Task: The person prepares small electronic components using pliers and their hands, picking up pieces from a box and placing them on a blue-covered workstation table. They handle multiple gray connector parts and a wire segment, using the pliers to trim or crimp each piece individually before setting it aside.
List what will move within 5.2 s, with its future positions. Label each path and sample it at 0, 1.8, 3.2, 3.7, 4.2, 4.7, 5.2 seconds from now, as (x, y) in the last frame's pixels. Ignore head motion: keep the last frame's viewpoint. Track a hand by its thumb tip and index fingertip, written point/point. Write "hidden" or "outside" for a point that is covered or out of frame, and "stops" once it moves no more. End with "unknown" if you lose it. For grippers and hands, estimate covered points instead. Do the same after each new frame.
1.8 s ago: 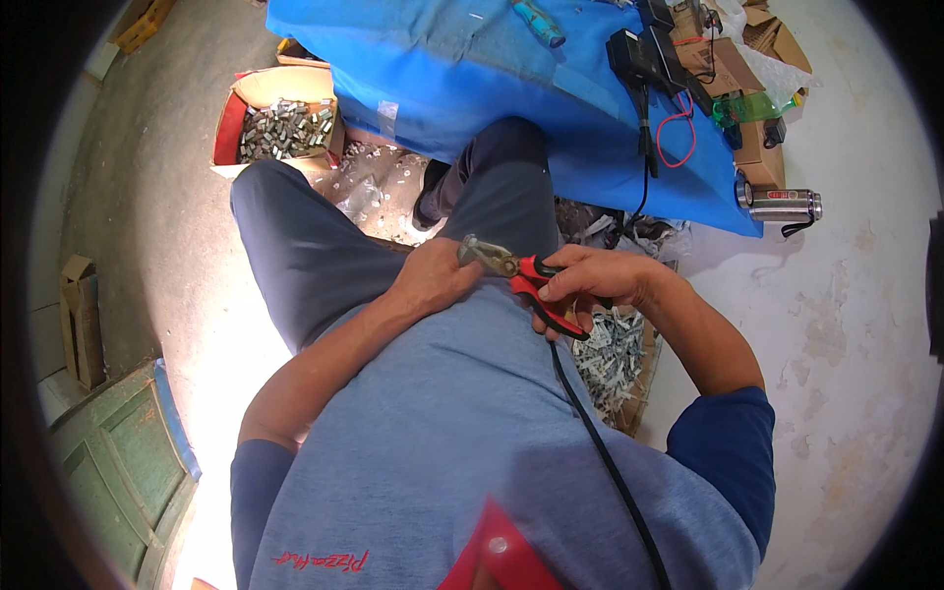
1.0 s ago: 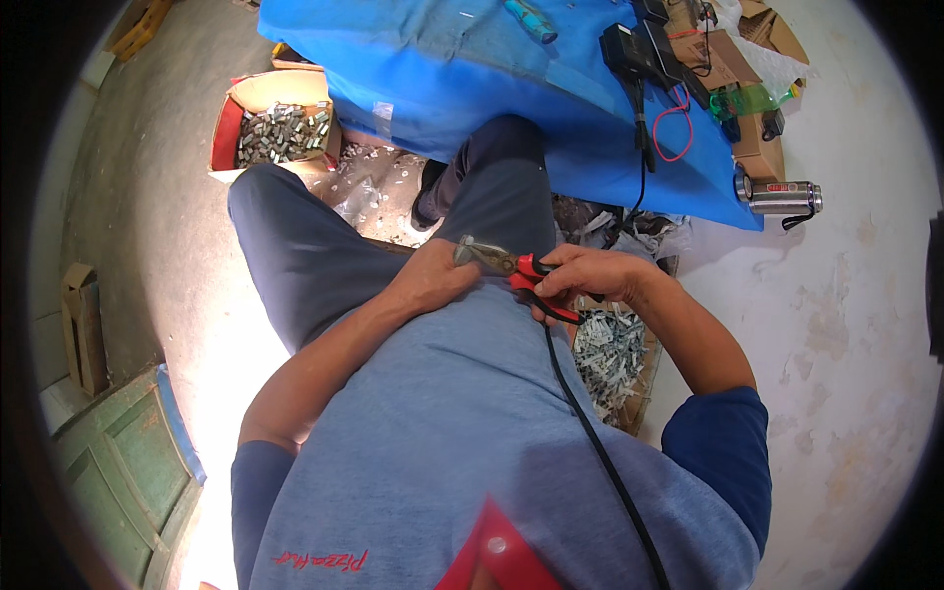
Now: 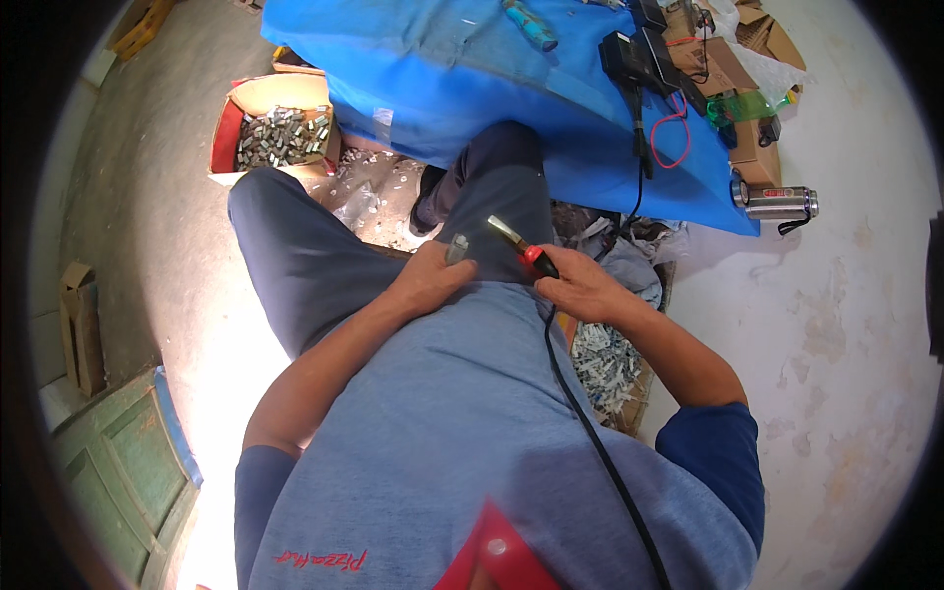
red and black pliers: (534, 257) (509, 249) (509, 255) (518, 291) (515, 283) (520, 280) (536, 274)
left hand: (474, 265)/(458, 282) (470, 254)/(463, 266) (465, 260)/(466, 268) (481, 269)/(492, 273) (487, 253)/(501, 261) (484, 261)/(492, 266) (483, 255)/(472, 273)
right hand: (538, 284)/(528, 263) (528, 262)/(525, 222) (527, 271)/(521, 250) (538, 309)/(512, 315) (513, 304)/(503, 305) (526, 304)/(513, 298) (541, 301)/(523, 284)

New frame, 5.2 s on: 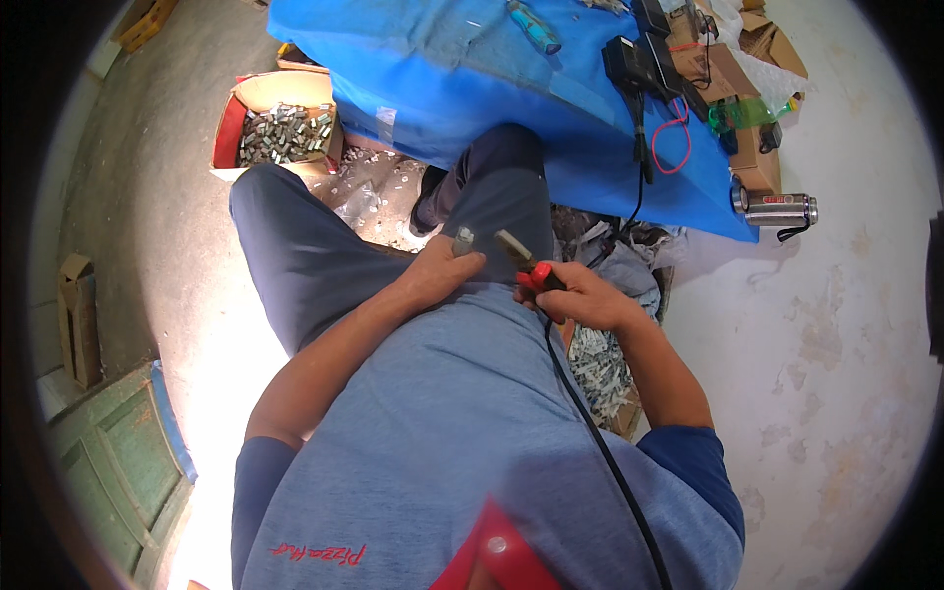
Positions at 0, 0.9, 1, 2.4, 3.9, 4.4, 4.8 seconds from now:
red and black pliers: (535, 276) (520, 255) (520, 255) (522, 250) (515, 257) (513, 258) (520, 270)
right hand: (540, 303)/(523, 285) (535, 275)/(538, 232) (536, 274)/(538, 233) (529, 274)/(520, 234) (529, 281)/(527, 229) (527, 281)/(526, 236) (526, 293)/(510, 260)

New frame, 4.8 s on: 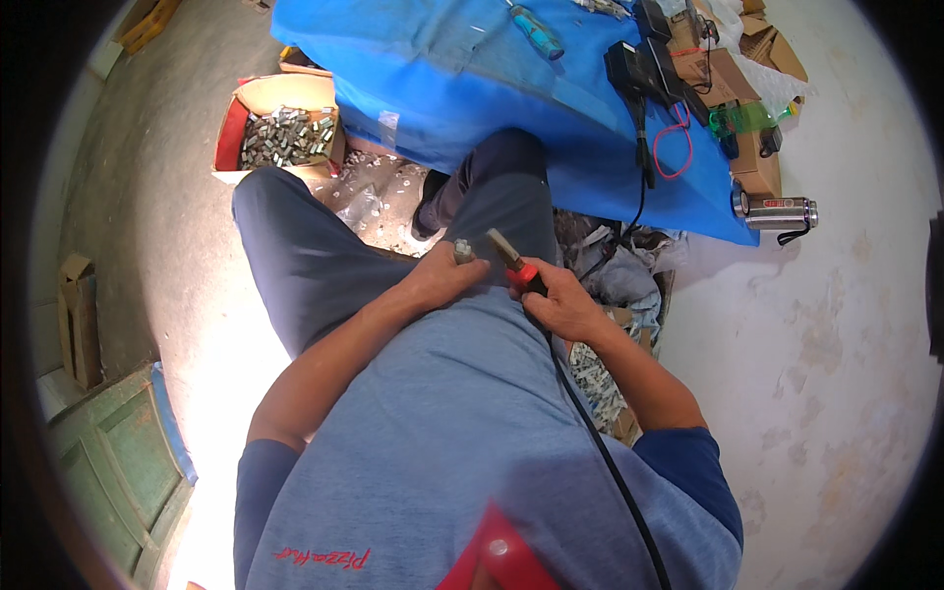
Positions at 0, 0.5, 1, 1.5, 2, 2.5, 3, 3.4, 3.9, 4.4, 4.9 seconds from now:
red and black pliers: (522, 274) (515, 264) (482, 239) (490, 229) (509, 265) (511, 253) (516, 232) (502, 246) (499, 251) stops
small gray metal cylindrical component: (463, 252) (462, 256) (457, 261) (458, 255) (454, 246) (447, 243) (437, 235) (447, 239) (448, 240) stops
left hand: (488, 267)/(476, 280) (490, 270)/(479, 282) (487, 283)/(489, 272) (480, 274)/(481, 276) (484, 259)/(471, 277) (471, 250)/(458, 274) (459, 238)/(448, 263) (462, 243)/(458, 250) (463, 243)/(452, 251) (459, 252)/(460, 249) (464, 252)/(460, 255)
right hand: (528, 297)/(513, 264) (528, 288)/(520, 246) (471, 266)/(465, 242) (466, 253)/(474, 237) (494, 291)/(488, 276) (511, 282)/(506, 248) (528, 261)/(525, 214) (517, 275)/(513, 228) (517, 280)/(512, 233) stops

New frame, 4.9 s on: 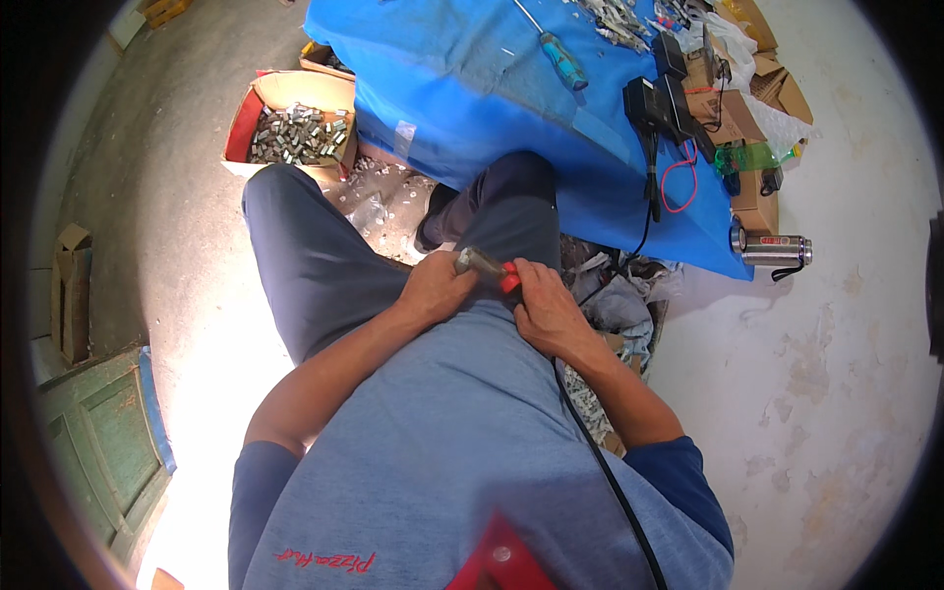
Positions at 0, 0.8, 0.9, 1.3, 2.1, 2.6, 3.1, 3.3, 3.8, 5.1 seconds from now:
red and black pliers: (509, 277) (513, 288) (512, 290) (540, 282) (613, 120) stops
small gray metal cylindrical component: (463, 261) (470, 271) (468, 277) (463, 268) (434, 253) (451, 226) (460, 215) (453, 221) (457, 237) hidden
left hand: (473, 269)/(469, 272) (475, 284)/(459, 287) (476, 284)/(459, 288) (482, 275)/(460, 296) (465, 263)/(440, 286) (449, 239)/(461, 270) (418, 215)/(434, 267) (424, 220)/(436, 266) (443, 235)/(465, 269) (634, 257)/(608, 286)
right hand: (524, 305)/(518, 262) (521, 310)/(515, 283) (518, 308)/(514, 285) (541, 298)/(541, 263) (533, 176)/(534, 168) (466, 213)/(453, 229) (480, 205)/(465, 215) (476, 210)/(461, 221) (471, 225)/(455, 237) (408, 256)/(398, 291)

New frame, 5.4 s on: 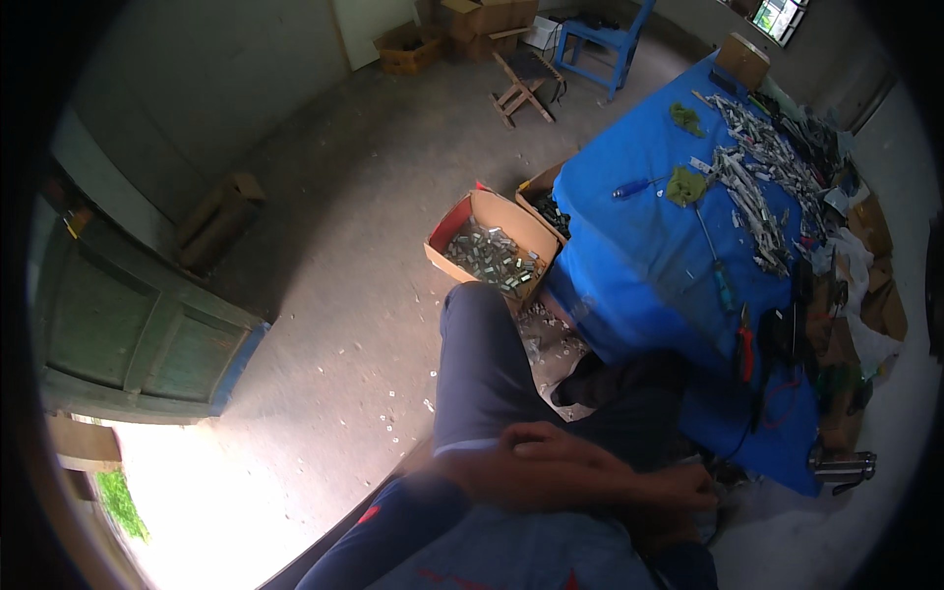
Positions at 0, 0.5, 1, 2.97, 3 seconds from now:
left hand: (715, 506)/(696, 506) (701, 511)/(690, 508) (698, 516)/(688, 514) (671, 464)/(667, 454) (673, 459)/(668, 449)
right hand: (516, 451)/(508, 460) (530, 463)/(526, 457) (526, 464)/(520, 457) (704, 438)/(698, 423) (712, 423)/(708, 413)

